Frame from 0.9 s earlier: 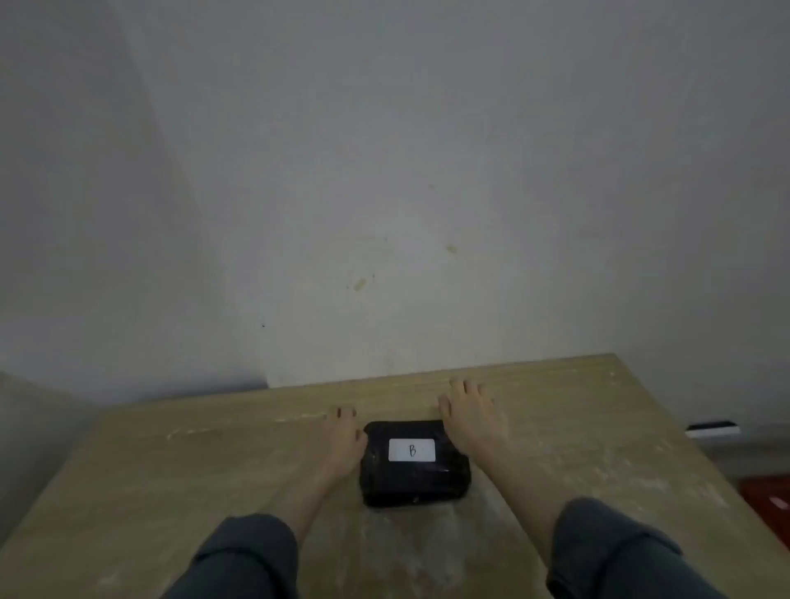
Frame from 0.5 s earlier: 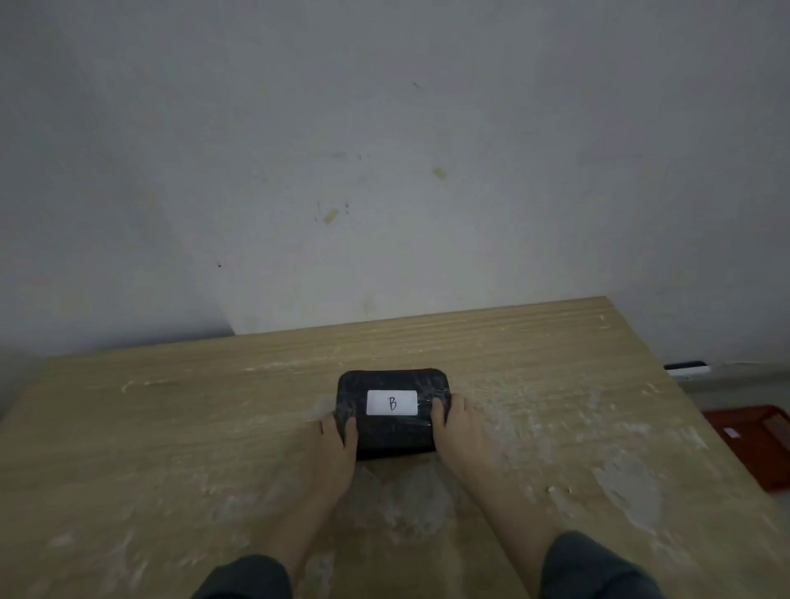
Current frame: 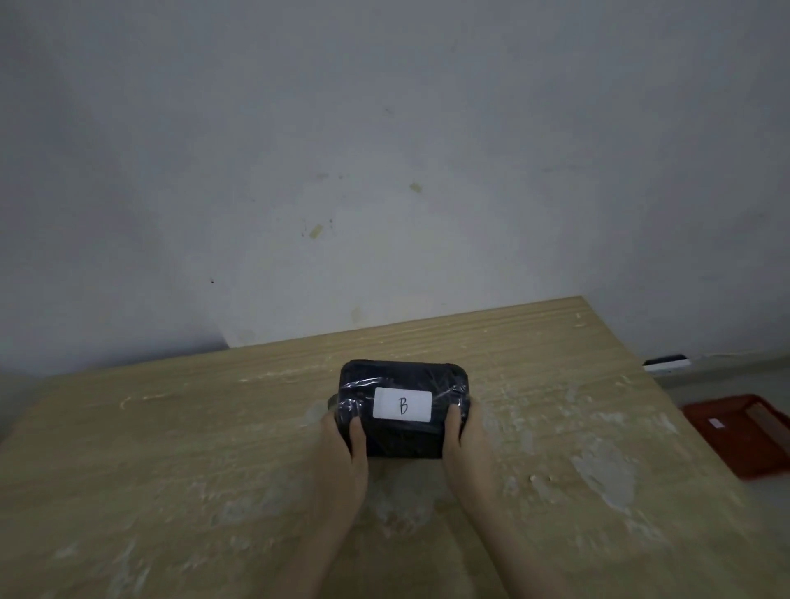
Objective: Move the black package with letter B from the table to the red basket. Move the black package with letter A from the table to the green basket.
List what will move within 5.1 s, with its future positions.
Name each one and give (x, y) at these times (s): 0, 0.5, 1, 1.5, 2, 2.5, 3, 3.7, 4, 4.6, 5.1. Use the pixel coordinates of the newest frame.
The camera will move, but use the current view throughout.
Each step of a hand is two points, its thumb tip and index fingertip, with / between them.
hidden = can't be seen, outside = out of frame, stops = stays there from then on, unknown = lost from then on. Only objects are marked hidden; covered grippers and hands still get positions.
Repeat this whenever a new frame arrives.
black package labeled B: (402, 409) (578, 404) outside outside outside outside (745, 447) (756, 455) stops
left hand: (355, 415)/(362, 407) (536, 405)/(529, 403) outside outside outside outside (762, 449)/(749, 449) (765, 442)/(752, 445) outside outside outside
right hand: (451, 404)/(449, 398) (649, 409)/(635, 408) outside outside outside outside (789, 437)/(787, 444) outside outside outside outside

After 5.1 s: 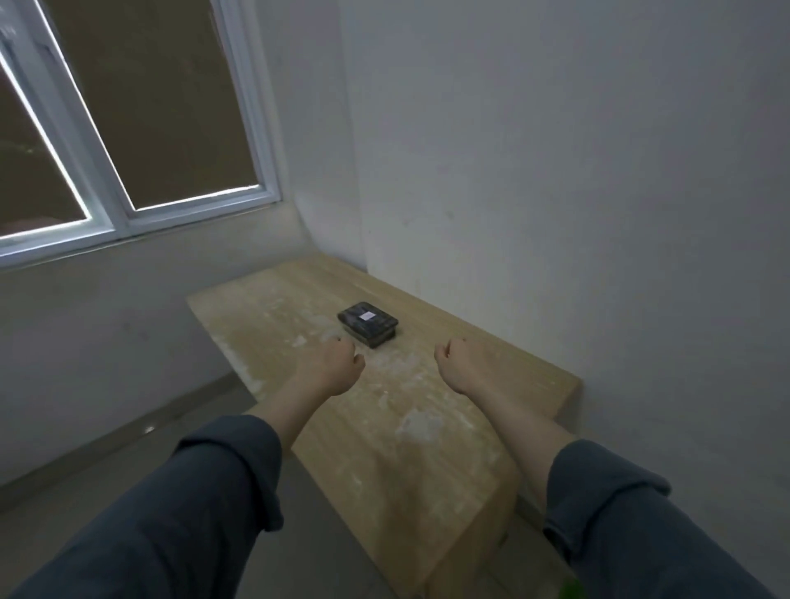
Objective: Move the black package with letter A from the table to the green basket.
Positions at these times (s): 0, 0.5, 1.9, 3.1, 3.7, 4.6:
black package labeled A: (368, 321) (368, 321) (392, 308) (671, 560) outside outside
left hand: (360, 351)/(347, 347) (318, 305)/(312, 311) (371, 295)/(368, 306) (622, 511)/(612, 525) outside outside
right hand: (441, 342)/(450, 366) (390, 309)/(399, 323) (403, 313)/(416, 327) outside outside outside

